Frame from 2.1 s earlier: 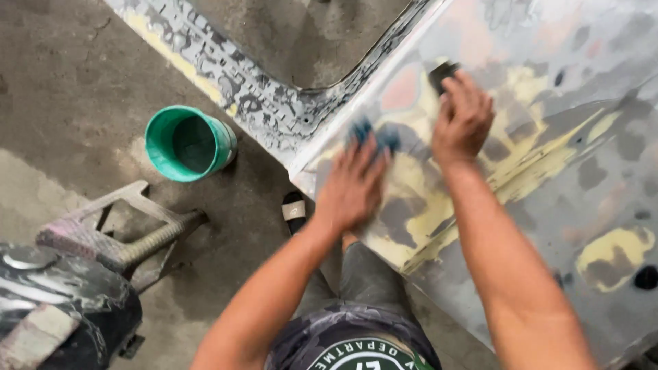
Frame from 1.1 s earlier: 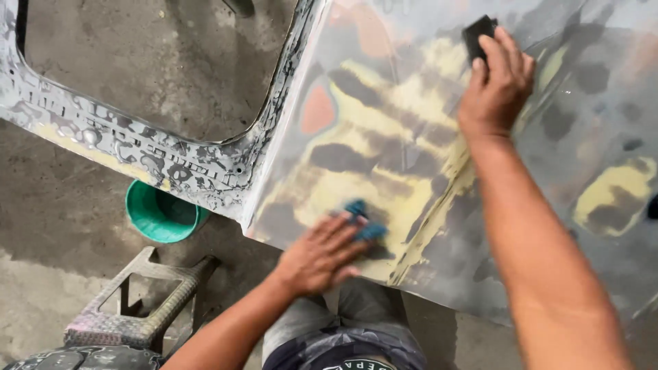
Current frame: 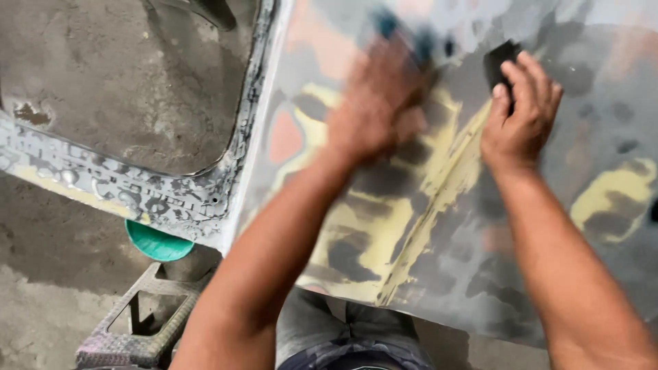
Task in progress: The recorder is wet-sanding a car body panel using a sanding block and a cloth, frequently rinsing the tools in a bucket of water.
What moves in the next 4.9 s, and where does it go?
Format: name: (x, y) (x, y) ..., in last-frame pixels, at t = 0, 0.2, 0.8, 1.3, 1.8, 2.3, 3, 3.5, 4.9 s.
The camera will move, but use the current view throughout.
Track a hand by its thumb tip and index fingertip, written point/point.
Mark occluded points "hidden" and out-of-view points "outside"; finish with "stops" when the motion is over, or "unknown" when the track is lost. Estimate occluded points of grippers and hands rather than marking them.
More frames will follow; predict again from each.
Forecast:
blue cloth: (403, 39) (351, 147) (227, 196) (217, 190) (216, 188) (219, 187) (221, 184) (222, 184) (223, 189)
black sanding block: (502, 68) (484, 17) (352, 34) (276, 62) (243, 181) (253, 142) (323, 99) (262, 176) (326, 272)
left hand: (424, 118)/(425, 66) (359, 206)/(361, 161) (259, 222)/(234, 189) (261, 220)/(228, 187) (263, 218)/(225, 185) (265, 216)/(227, 183) stops
right hand: (504, 91)/(505, 71) (489, 40)/(490, 15) (362, 53)/(356, 34) (315, 78)/(303, 59) (274, 138)/(259, 136) (274, 147)/(262, 148) (330, 127)/(329, 109) (285, 176)/(266, 171) (354, 257)/(332, 252)

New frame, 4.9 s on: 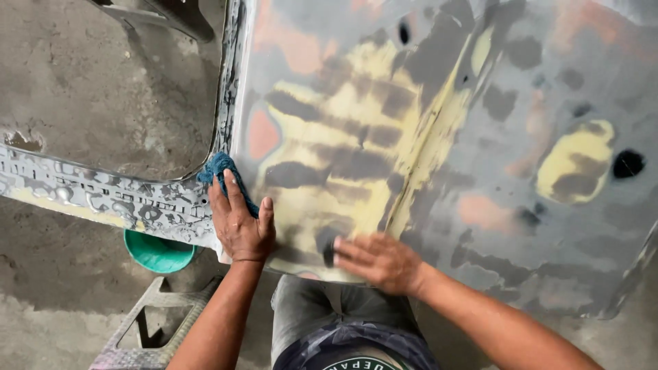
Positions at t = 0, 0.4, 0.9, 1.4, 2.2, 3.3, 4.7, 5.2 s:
blue cloth: (222, 177) (214, 174) (216, 206) (218, 210) (239, 97) (157, 308) hidden (170, 291)
black sanding block: (333, 249) (333, 179) (244, 173) (242, 215) (307, 188) (221, 266) hidden (175, 261)
left hand: (270, 198)/(226, 171) (263, 196)/(221, 171) (242, 227)/(220, 206) (245, 233)/(223, 211) (297, 134)/(258, 92) (173, 325)/(144, 312) (183, 280)/(182, 277) (170, 294)/(166, 289)
right hand: (359, 231)/(336, 228) (354, 194)/(336, 186) (263, 181)/(245, 173) (259, 191)/(240, 190) (322, 191)/(314, 180) (228, 278)/(217, 256) (202, 249)/(206, 247) (174, 263)/(171, 254)

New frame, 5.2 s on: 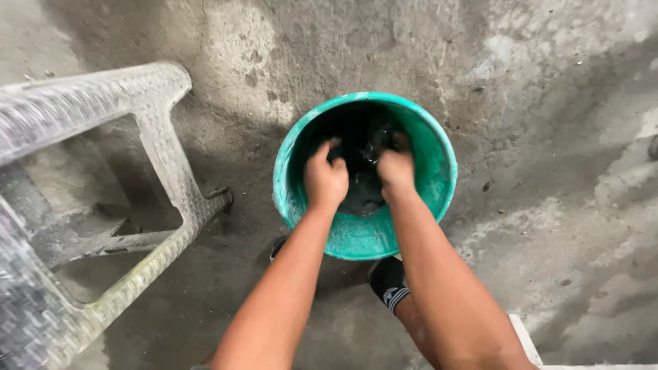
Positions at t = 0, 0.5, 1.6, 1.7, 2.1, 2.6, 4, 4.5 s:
blue cloth: (339, 154) (364, 170) outside outside outside hidden outside outside
black sanding block: (380, 142) (386, 133) outside outside outside outside outside outside
left hand: (336, 161)/(338, 142) (375, 219)/(373, 196) unknown
right hand: (379, 144)/(390, 129) (382, 144)/(377, 136) outside outside outside outside outside outside

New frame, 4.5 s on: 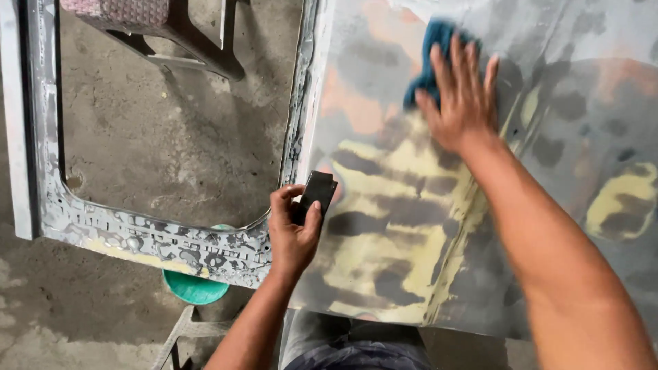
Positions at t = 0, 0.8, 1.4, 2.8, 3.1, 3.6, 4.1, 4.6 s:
blue cloth: (440, 62) (482, 63) (485, 65) (490, 74) (479, 59) (333, 196) (526, 130) (576, 122)
black sanding block: (316, 198) (363, 207) (368, 193) (421, 151) (367, 147) (309, 254) (433, 176) (470, 193)
left hand: (315, 205)/(299, 188) (362, 236)/(368, 203) (378, 235)/(381, 186) (409, 191)/(427, 153) (386, 200)/(379, 148) (336, 296)/(327, 255) (453, 232)/(457, 183) (476, 227)/(487, 183)
right hand: (419, 94)/(435, 47) (452, 92)/(478, 52) (454, 94)/(482, 55) (477, 99)/(485, 67) (454, 87)/(481, 49) (344, 241)/(327, 209) (505, 154)/(539, 121) (532, 151)/(559, 113)

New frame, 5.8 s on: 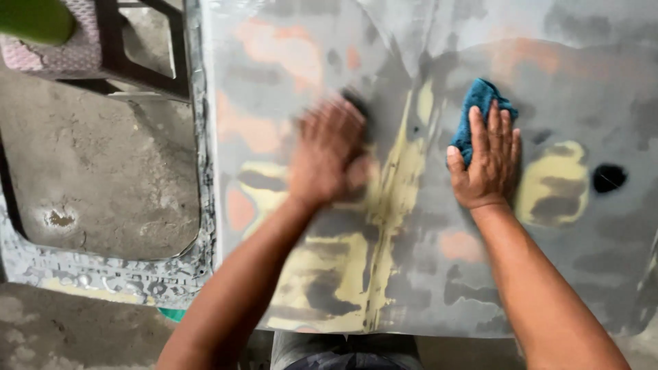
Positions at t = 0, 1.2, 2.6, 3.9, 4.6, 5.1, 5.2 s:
blue cloth: (481, 115) (394, 98) (379, 235) (433, 280) (441, 284) (305, 318) (410, 275)
black sanding block: (341, 107) (238, 62) (258, 284) (371, 319) (268, 315) (240, 323) (278, 323)
left hand: (364, 158)/(357, 112) (287, 100)/(257, 52) (277, 330)/(273, 285) (388, 355)/(381, 312) (303, 339)/(275, 317) (272, 346)/(249, 316) (309, 349)/(293, 316)
right hand: (449, 148)/(475, 107) (364, 131)/(387, 88) (356, 261)/(372, 229) (411, 296)/(427, 273) (415, 301)/(435, 280) (314, 342)/(298, 329) (396, 295)/(397, 280)

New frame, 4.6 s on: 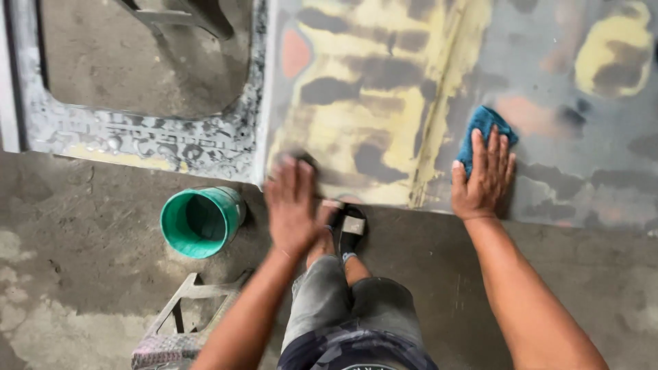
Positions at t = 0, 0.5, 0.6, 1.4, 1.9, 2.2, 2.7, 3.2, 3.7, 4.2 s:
blue cloth: (485, 134) (336, 178) (452, 122) (645, 93) (638, 38) (638, 38) (632, 15) outside stops
black sanding block: (296, 166) (266, 165) (309, 164) (528, 159) (551, 164) (538, 54) (529, 82) (552, 50) (551, 59) (543, 85)
left hand: (332, 203)/(304, 166) (300, 198)/(276, 158) (342, 200)/(327, 155) (544, 204)/(540, 163) (576, 203)/(569, 166) (558, 95)/(543, 50) (547, 122)/(548, 83) (573, 99)/(573, 51) (564, 108)/(577, 73) (561, 127)/(560, 95)
right hand: (456, 163)/(478, 132) (343, 211)/(328, 184) (435, 154)/(438, 125) (600, 106)/(638, 85) (598, 66)/(629, 32) (599, 65)/(629, 32) (589, 48)/(622, 11) (585, 22)/outside (583, 21)/outside (586, 22)/outside

